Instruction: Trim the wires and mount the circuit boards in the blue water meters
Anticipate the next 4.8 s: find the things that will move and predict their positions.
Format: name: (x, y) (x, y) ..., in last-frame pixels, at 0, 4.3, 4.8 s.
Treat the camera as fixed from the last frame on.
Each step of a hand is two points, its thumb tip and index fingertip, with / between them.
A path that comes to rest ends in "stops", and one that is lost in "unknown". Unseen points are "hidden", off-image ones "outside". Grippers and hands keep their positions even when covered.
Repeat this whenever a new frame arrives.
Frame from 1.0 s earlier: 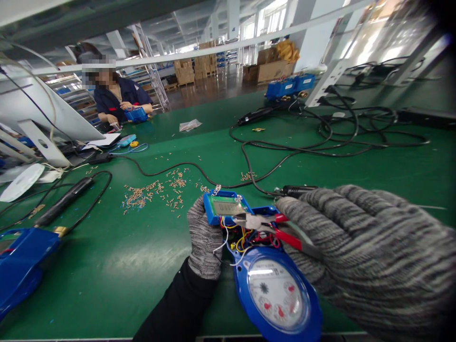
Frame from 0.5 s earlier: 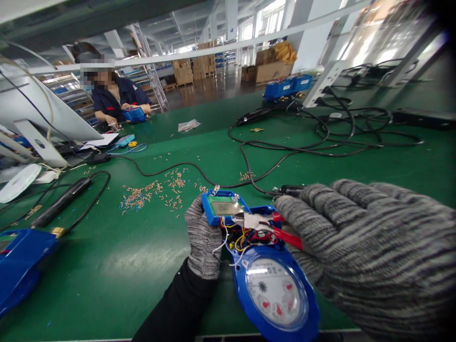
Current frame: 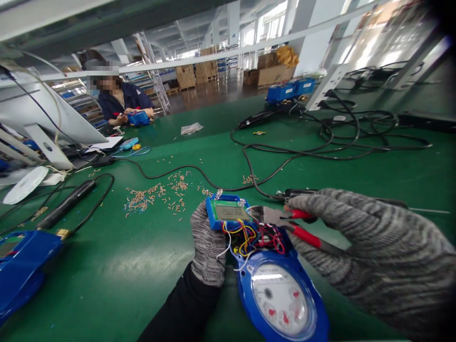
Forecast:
blue water meter with wired display board: (265, 268) (278, 276) (274, 273)
red-handled wire cutters: (294, 223) hidden (314, 254)
left hand: (237, 210)/(228, 200) (248, 231)/(244, 210) (244, 228)/(238, 209)

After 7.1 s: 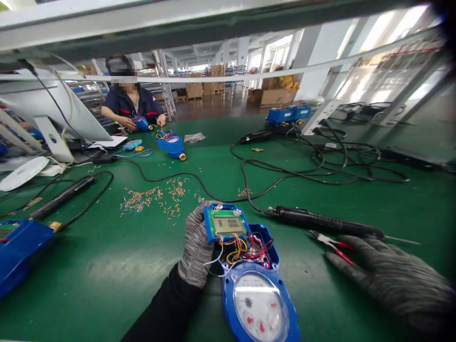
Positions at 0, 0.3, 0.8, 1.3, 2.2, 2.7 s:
blue water meter with wired display board: (249, 274) (252, 271) (249, 270) (245, 256) (251, 254) (252, 255)
red-handled wire cutters: (327, 255) (336, 254) (351, 252) stops
left hand: (228, 222)/(221, 206) (235, 218)/(231, 199) (250, 247)/(240, 200) (242, 236)/(225, 194) (230, 228)/(234, 231) (229, 230)/(234, 235)

